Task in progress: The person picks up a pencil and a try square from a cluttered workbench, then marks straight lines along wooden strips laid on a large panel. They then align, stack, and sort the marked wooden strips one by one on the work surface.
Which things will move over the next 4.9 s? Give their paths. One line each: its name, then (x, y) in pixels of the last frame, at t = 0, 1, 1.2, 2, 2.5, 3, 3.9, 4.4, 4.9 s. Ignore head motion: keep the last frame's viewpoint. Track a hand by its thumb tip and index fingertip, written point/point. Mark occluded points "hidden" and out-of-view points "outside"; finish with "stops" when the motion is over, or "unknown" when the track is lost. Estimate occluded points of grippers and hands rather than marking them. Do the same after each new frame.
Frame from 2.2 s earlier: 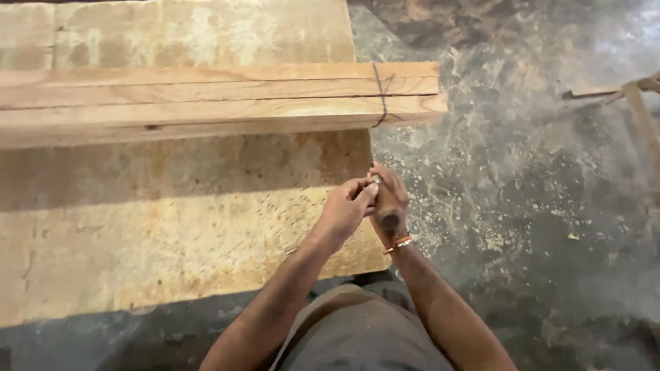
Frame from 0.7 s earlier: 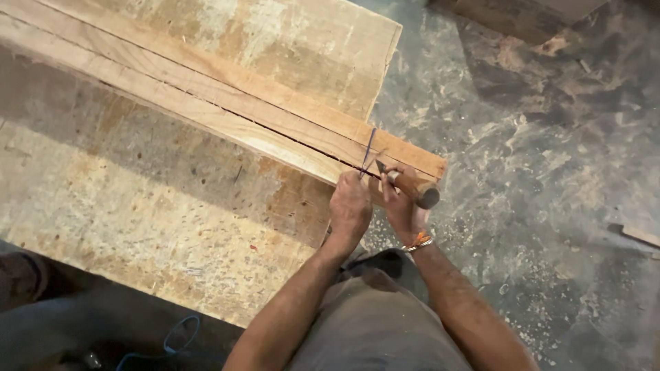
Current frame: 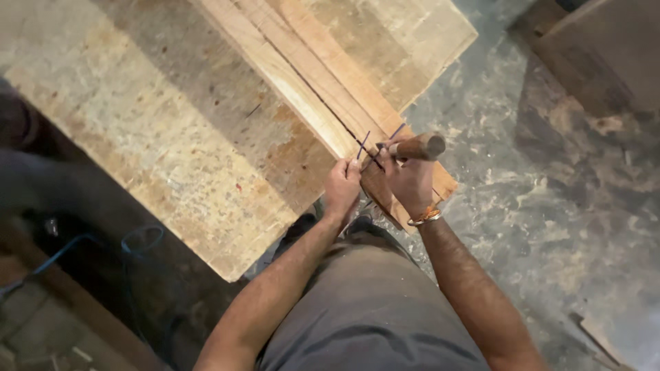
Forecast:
wooden-handled chisel: (410, 148) (414, 146) (398, 137) (424, 141) (436, 139) (415, 134) (414, 170) (319, 207) (135, 256)
dark binding cord: (373, 156) (378, 156) (369, 158) (388, 148) (392, 141) (382, 164) (368, 197) (277, 252) (49, 303)
left hand: (355, 160)/(358, 168) (348, 173)/(343, 173) (372, 165)/(368, 159) (376, 162)/(373, 157) (377, 157)/(371, 154) (374, 171)/(372, 170) (369, 199)/(368, 198) (285, 240)/(282, 232) (93, 281)/(87, 276)
right hand: (383, 150)/(391, 149) (387, 152)/(395, 151) (377, 144)/(381, 145) (396, 153)/(403, 153) (402, 147)/(412, 145) (390, 150)/(399, 155) (382, 175)/(388, 171) (294, 227)/(298, 221) (110, 271)/(112, 262)

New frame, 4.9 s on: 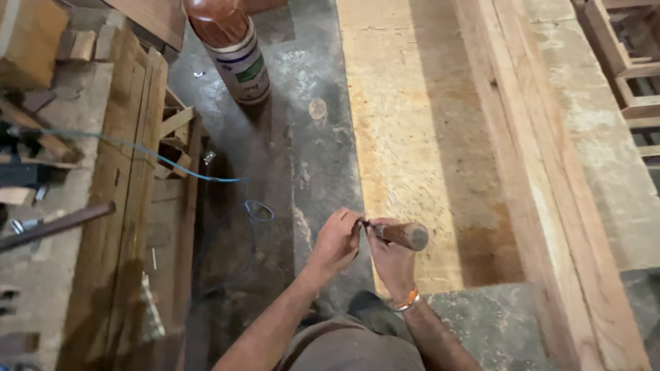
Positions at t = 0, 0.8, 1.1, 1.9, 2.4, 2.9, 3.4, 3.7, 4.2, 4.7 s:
wooden-handled chisel: (394, 233) (418, 79) (419, 39) outside outside outside outside outside (407, 7) outside
bundle of long wooden strips: (526, 103) (526, 103) (526, 103) (526, 103) (526, 103) outside outside outside outside outside
dark binding cord: (362, 222) (393, 62) (401, 21) hidden hidden hidden hidden hidden hidden hidden
left hand: (357, 227)/(362, 221) (392, 56)/(395, 59) (400, 17)/(404, 20) outside outside outside outside outside (386, 15)/(387, 17) outside
right hand: (369, 230)/(373, 225) (394, 70)/(400, 67) (400, 28)/(405, 29) outside outside outside outside outside outside outside

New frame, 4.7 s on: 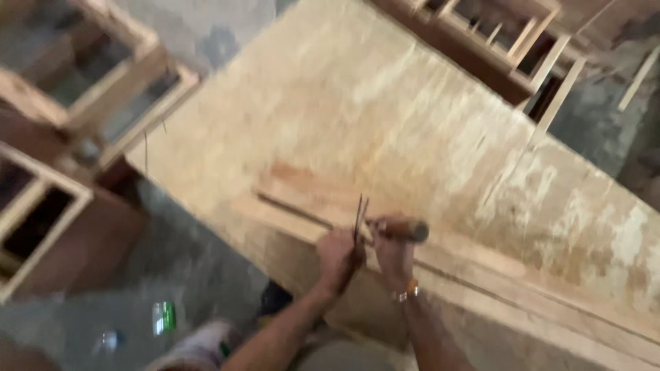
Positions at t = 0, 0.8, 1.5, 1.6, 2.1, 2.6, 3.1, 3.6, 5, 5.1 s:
wooden-handled chisel: (396, 229) (375, 217) (374, 207) (374, 208) (388, 211) (363, 222) (367, 228) (384, 226) (388, 244) (382, 237)
dark binding cord: (360, 218) (360, 221) (358, 225) (358, 226) (354, 266) (345, 242) (331, 254) hidden (348, 252) (343, 265)
left hand: (359, 240)/(354, 243) (362, 235)/(356, 237) (360, 240)/(355, 235) (359, 239)/(354, 235) (358, 273)/(359, 265) (340, 233)/(339, 218) (359, 143)/(329, 100) (358, 228)/(350, 224) (345, 255)/(354, 259) (343, 254)/(353, 253)
right hand: (379, 225)/(382, 228) (359, 221)/(363, 220) (359, 220)/(362, 215) (358, 220)/(361, 216) (370, 227)/(375, 225) (357, 243)/(356, 239) (357, 247)/(360, 242) (367, 242)/(371, 242) (379, 258)/(386, 258) (379, 254)/(388, 250)

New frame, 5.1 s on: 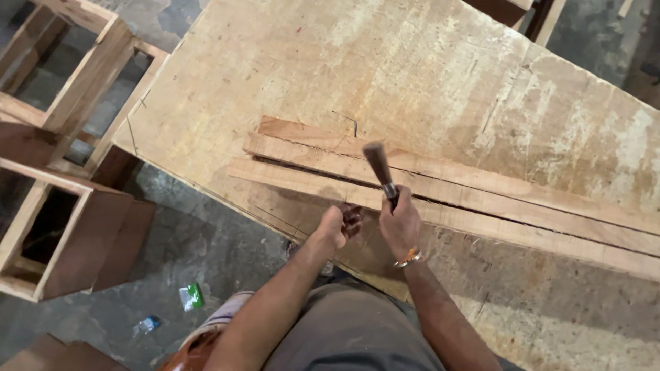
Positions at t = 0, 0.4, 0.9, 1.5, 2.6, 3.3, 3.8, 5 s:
wooden-handled chisel: (385, 179) (358, 184) (357, 192) (365, 154) outside outside outside outside
bundle of long wooden strips: (521, 213) (521, 213) (517, 207) (513, 193) (516, 207) hidden hidden hidden
dark binding cord: (351, 214) (348, 212) (348, 214) (349, 175) hidden hidden hidden hidden
left hand: (349, 204)/(359, 202) (339, 197)/(350, 199) (347, 200)/(350, 205) (348, 181)/(352, 182) outside outside outside outside
right hand: (384, 197)/(393, 191) (364, 202)/(372, 184) (371, 211)/(372, 186) (378, 178)/(381, 155) outside outside outside outside

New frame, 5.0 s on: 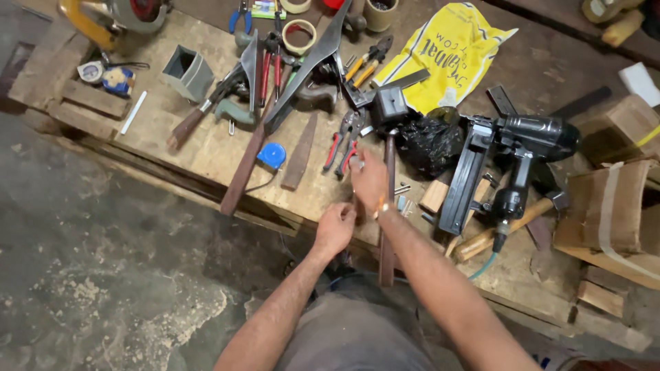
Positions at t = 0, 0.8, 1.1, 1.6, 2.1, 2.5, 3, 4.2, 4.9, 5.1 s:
black metal try square: (397, 86) (398, 79) (391, 86) (385, 212) (406, 227) (367, 267) outside outside outside outside
left hand: (353, 211)/(351, 208) (359, 184)/(359, 182) (348, 173)/(338, 143) (369, 254)/(369, 236) (402, 276)/(400, 262) (390, 307)/(381, 303) outside outside outside outside
right hand: (352, 162)/(357, 155) (356, 100)/(361, 87) (361, 138)/(361, 126) (378, 265)/(388, 255) (432, 280)/(437, 272) (403, 312)/(404, 303) outside outside outside outside

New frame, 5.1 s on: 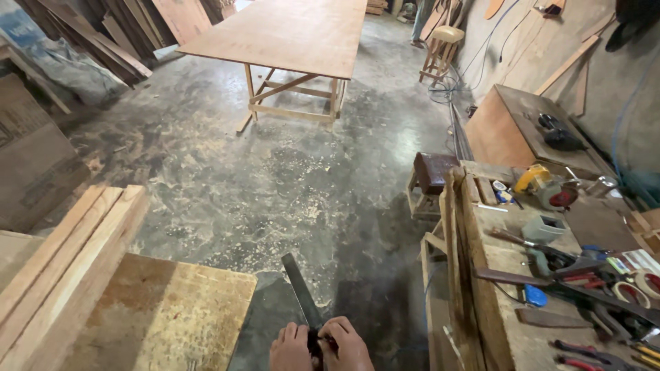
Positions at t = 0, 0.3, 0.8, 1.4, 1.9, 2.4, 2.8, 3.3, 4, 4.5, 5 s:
black metal try square: (302, 296) (281, 289) (254, 290) (238, 289) (211, 293) (165, 267) (156, 259) (163, 244) (142, 215) (114, 214) (83, 201)
left hand: (314, 355)/(308, 326) (295, 350)/(288, 322) (267, 345)/(261, 318) (251, 344)/(246, 319) (223, 331)/(215, 322) (193, 285)/(185, 283) (192, 268)/(182, 266) (202, 249)/(193, 248) (182, 210)/(172, 209) (154, 206)/(144, 206) (132, 198)/(117, 198)
right hand: (322, 342)/(324, 336) (302, 336)/(302, 329) (269, 334)/(267, 324) (251, 333)/(252, 322) (228, 320)/(228, 318) (199, 285)/(197, 285) (197, 270)/(193, 271) (203, 253)/(200, 255) (180, 217)/(175, 221) (153, 216)/(148, 219) (94, 195)/(90, 196)

